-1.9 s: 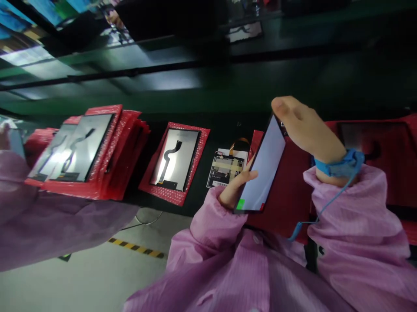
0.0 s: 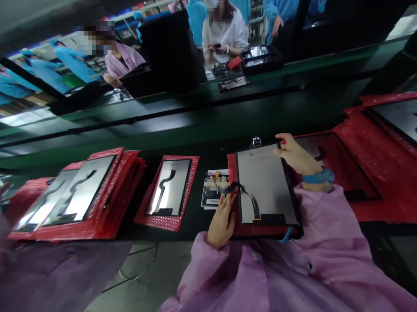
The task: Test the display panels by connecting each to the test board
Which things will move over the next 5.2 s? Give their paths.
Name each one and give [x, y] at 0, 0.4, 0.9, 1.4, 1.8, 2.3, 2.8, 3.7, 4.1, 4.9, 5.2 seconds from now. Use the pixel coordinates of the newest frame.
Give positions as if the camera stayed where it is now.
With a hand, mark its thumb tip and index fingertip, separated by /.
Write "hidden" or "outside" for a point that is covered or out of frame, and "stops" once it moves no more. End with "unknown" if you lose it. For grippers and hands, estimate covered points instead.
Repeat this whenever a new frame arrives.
display panel with black flex cable: [265, 185] [260, 187] [257, 187] [257, 187] [257, 187] [257, 187] [264, 182] [171, 189] stops
red bubble wrap sleeve: [263, 191] [263, 191] [263, 191] [263, 191] [263, 191] [257, 191] [262, 182] [171, 191] stops
display panel on red bubble wrap: [339, 166] [339, 166] [339, 166] [339, 166] [339, 166] [339, 166] [339, 166] [339, 166] [334, 167] [297, 190] [263, 197]
orange test board flex cable: [218, 179] [218, 179] [229, 177] [226, 170] [224, 165] [221, 159] stops
left hand: [233, 212]/[235, 193] [239, 213]/[239, 197] [228, 169]/[230, 175] [230, 177]/[228, 184] [228, 174]/[227, 181] [252, 218]/[246, 192] [250, 210]/[222, 184] [153, 198]/[146, 200] [222, 201]/[224, 199] [287, 211]/[283, 202] [255, 213]/[251, 204]
right hand: [275, 151]/[276, 138] [266, 161]/[267, 153] [233, 179]/[235, 184] [235, 181]/[235, 183] [232, 179]/[235, 183] [267, 153]/[267, 151] [288, 139]/[285, 144] [265, 162]/[265, 155] [308, 205]/[315, 196] [316, 235]/[326, 213] [288, 211]/[284, 202]

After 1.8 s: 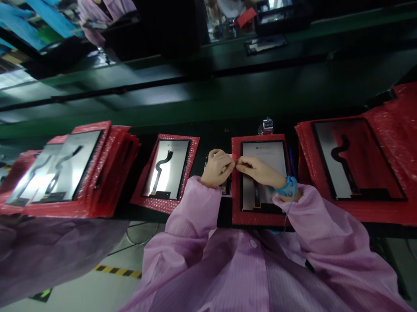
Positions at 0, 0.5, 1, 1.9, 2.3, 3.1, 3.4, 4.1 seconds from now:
display panel with black flex cable: [264, 176] [262, 175] [273, 172] [168, 172] stops
red bubble wrap sleeve: [263, 180] [262, 180] [275, 174] [168, 174] stops
display panel on red bubble wrap: [357, 160] [357, 160] [357, 160] [357, 160] [358, 161] [312, 186] [269, 187] [272, 188]
left hand: [232, 160]/[230, 168] [255, 208]/[251, 182] [254, 201]/[225, 172] [148, 180]/[141, 182] [224, 190]/[227, 188] [300, 209]/[293, 197] [260, 206]/[254, 193] [255, 198]/[247, 185]
right hand: [236, 166]/[240, 171] [277, 138]/[278, 136] [314, 122]/[307, 128] [278, 150]/[278, 141] [320, 200]/[329, 191] [330, 236]/[349, 216] [297, 205]/[291, 194] [305, 174]/[289, 170]

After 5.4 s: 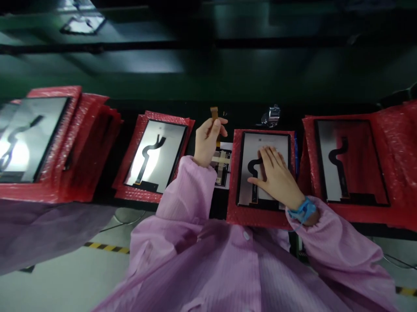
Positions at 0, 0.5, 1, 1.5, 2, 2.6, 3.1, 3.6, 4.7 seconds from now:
orange test board flex cable: [215, 120] [227, 134] [238, 143] [238, 145] [238, 147] [239, 149] [237, 155] [241, 159] [242, 159]
left hand: [219, 119]/[224, 122] [235, 134]/[235, 140] [240, 144]/[240, 151] [239, 145]/[240, 152] [239, 146]/[240, 153] [239, 149]/[239, 154] [237, 154]/[235, 159] [240, 161]/[239, 166] [242, 160]/[239, 164]
right hand: [248, 179]/[260, 149] [248, 174]/[256, 145] [257, 176]/[272, 150] [249, 174]/[258, 149] [250, 171]/[257, 147] [249, 176]/[267, 145] [244, 163]/[249, 172] [246, 163]/[250, 170] [244, 163]/[249, 168]

